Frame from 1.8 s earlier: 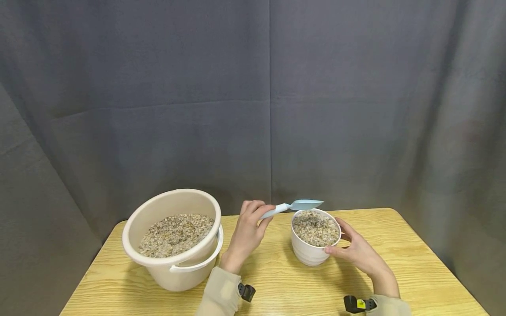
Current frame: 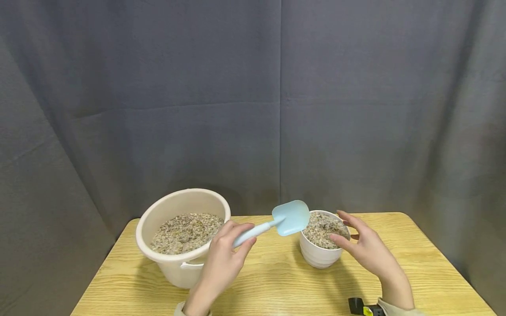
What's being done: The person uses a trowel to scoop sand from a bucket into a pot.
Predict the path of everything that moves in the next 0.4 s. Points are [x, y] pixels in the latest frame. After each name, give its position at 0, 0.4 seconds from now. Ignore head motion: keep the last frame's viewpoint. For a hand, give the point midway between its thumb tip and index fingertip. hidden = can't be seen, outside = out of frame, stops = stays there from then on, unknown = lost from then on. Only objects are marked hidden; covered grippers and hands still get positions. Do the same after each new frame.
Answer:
light blue plastic trowel: [277, 221] [251, 230]
left hand: [257, 228] [230, 237]
right hand: [329, 219] [297, 221]

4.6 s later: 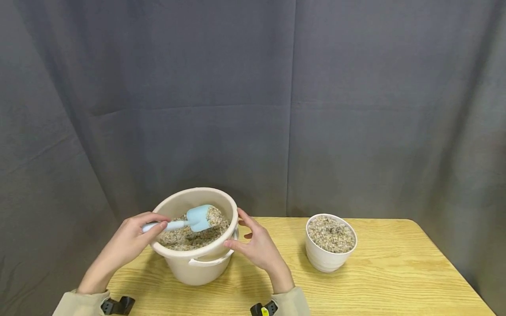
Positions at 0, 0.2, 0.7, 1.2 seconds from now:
light blue plastic trowel: [188, 222] [187, 220] [187, 218] [204, 215]
left hand: [175, 218] [171, 218] [170, 216] [187, 213]
right hand: [233, 220] [234, 220] [238, 218] [265, 215]

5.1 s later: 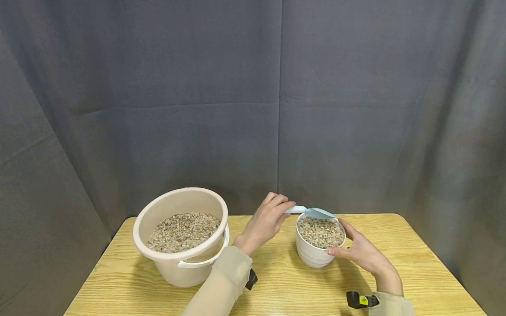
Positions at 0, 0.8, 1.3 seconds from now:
light blue plastic trowel: [308, 211] [301, 205] [292, 203]
left hand: [291, 206] [283, 202] [273, 202]

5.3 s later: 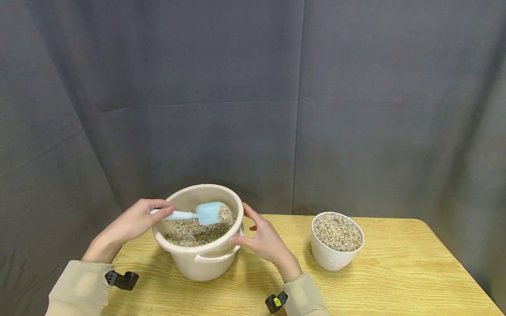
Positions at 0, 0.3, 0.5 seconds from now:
right hand: [238, 216] [243, 215] [253, 214]

